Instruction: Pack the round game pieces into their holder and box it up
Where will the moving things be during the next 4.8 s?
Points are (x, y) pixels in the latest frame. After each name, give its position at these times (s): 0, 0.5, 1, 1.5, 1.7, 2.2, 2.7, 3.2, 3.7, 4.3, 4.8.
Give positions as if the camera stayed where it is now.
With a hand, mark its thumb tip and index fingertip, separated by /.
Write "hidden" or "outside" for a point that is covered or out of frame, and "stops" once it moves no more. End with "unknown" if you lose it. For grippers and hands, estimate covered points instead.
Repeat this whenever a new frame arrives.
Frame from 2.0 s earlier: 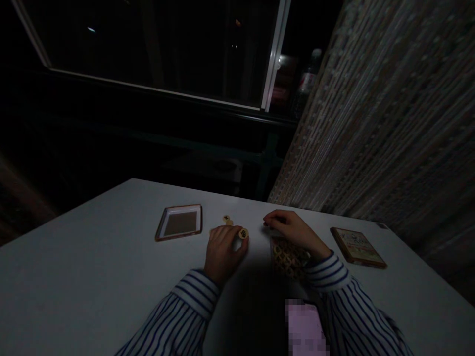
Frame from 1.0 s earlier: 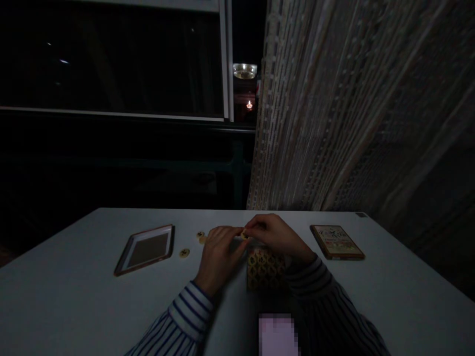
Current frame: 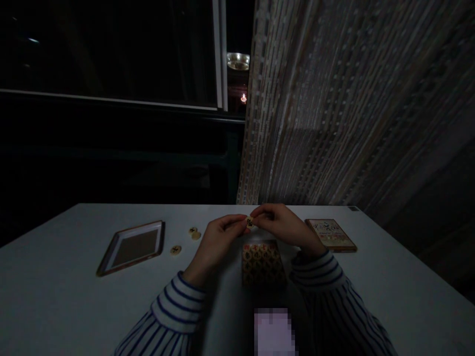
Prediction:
right hand: (253, 222)/(247, 220) (253, 223)/(248, 223) (253, 223)/(247, 220) (253, 226)/(246, 224) (253, 225)/(246, 224) (255, 224)/(248, 222) (254, 222)/(250, 220) (253, 222)/(249, 219) (253, 223)/(246, 222) (245, 229)/(240, 220) (244, 229)/(240, 218)

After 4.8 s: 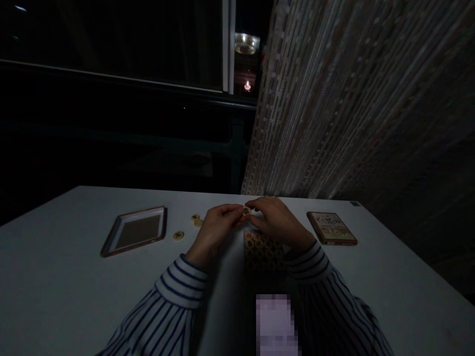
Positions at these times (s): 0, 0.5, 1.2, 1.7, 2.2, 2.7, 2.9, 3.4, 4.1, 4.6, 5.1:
round wooden game piece: (246, 212) (253, 221) hidden hidden hidden hidden hidden hidden hidden hidden hidden
left hand: (247, 210)/(245, 208) (242, 214)/(241, 210) (237, 220)/(239, 216) (238, 220)/(240, 216) (238, 220)/(240, 216) (238, 221)/(240, 216) (238, 221)/(241, 217) (239, 221)/(240, 218) (239, 222)/(241, 218) (239, 220)/(240, 216) (236, 242)/(238, 233)
right hand: (247, 217)/(244, 206) (254, 224)/(253, 224) (254, 233)/(254, 233) (252, 234)/(253, 233) (254, 233)/(252, 233) (252, 233)/(250, 233) (251, 233)/(250, 234) (252, 233)/(250, 234) (251, 234)/(250, 234) (258, 219)/(257, 220) (288, 237)/(283, 230)

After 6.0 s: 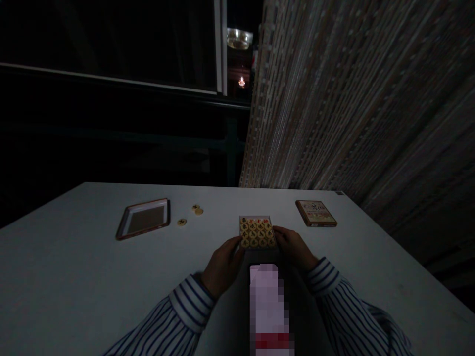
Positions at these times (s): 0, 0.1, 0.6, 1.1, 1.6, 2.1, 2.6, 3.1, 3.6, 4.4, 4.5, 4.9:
left hand: (243, 249)/(245, 238) (243, 249)/(245, 238) (244, 250)/(245, 238) (244, 250)/(245, 238) (235, 244)/(237, 234) (203, 228)/(204, 219) (180, 229)/(178, 218) (182, 230)/(181, 220) (182, 227)/(184, 220) (187, 223)/(187, 214) (188, 222)/(188, 214) (192, 223)/(188, 214)
right hand: (275, 234)/(265, 228) (275, 234)/(265, 228) (276, 235)/(265, 228) (275, 235)/(265, 228) (278, 233)/(273, 225) (268, 217)/(264, 213) (235, 202)/(232, 200) (202, 218)/(202, 218) (198, 223)/(200, 227) (205, 219)/(205, 217) (208, 218)/(208, 215) (223, 214)/(219, 211)

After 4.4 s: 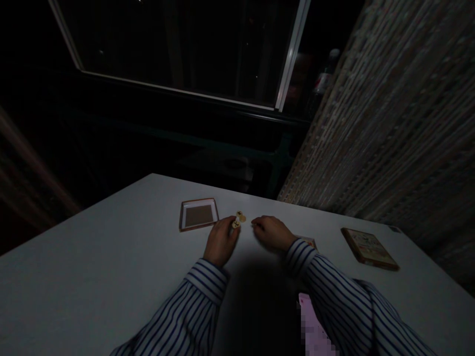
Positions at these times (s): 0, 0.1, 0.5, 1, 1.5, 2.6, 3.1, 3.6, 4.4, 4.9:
round wooden game piece: (236, 223) (237, 224) (241, 225) (252, 230) (270, 230) (290, 220) (289, 224) (291, 225) (292, 223) (295, 226)
left hand: (238, 227)/(237, 218) (239, 227)/(238, 219) (245, 229)/(240, 219) (261, 233)/(254, 224) (278, 235)/(271, 224) (297, 224)/(292, 216) (292, 221)/(293, 219) (291, 222)/(291, 222) (291, 221)/(292, 221) (285, 223)/(285, 220)
right hand: (254, 227)/(251, 224) (257, 226)/(254, 223) (274, 226)/(267, 221) (297, 232)/(288, 227) (320, 235)/(311, 230) (328, 234)/(318, 229) (304, 221)/(298, 219) (297, 224)/(290, 221) (293, 230)/(290, 221) (297, 230)/(292, 223)

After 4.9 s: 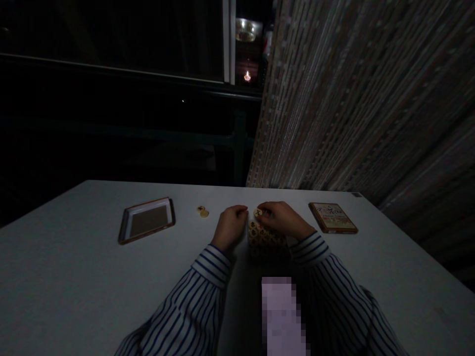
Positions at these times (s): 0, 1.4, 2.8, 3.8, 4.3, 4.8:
left hand: (248, 212)/(249, 209) (250, 222)/(254, 225) stops
right hand: (259, 217)/(255, 210) (266, 225)/(263, 222) stops

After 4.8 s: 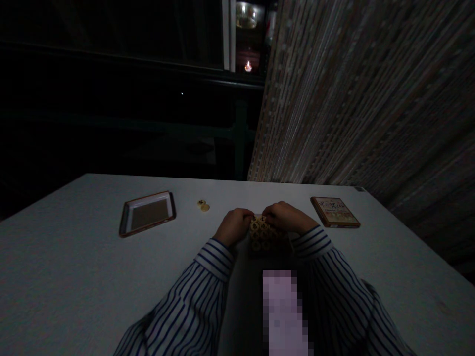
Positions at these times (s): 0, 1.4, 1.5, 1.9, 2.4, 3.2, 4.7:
round wooden game piece: (202, 203) (202, 203) (202, 203) (202, 203) (202, 203) (201, 204) (202, 186)
left hand: (252, 217)/(256, 217) (203, 182)/(203, 178) (198, 182)/(200, 178) (192, 193)/(197, 185) (194, 205)/(201, 195) (196, 206)/(204, 196) (202, 190)/(202, 176)
right hand: (268, 218)/(263, 218) (268, 201)/(262, 201) (266, 201)/(261, 201) (252, 202)/(249, 200) (224, 197)/(222, 200) (215, 203)/(214, 208) (226, 200)/(221, 198)

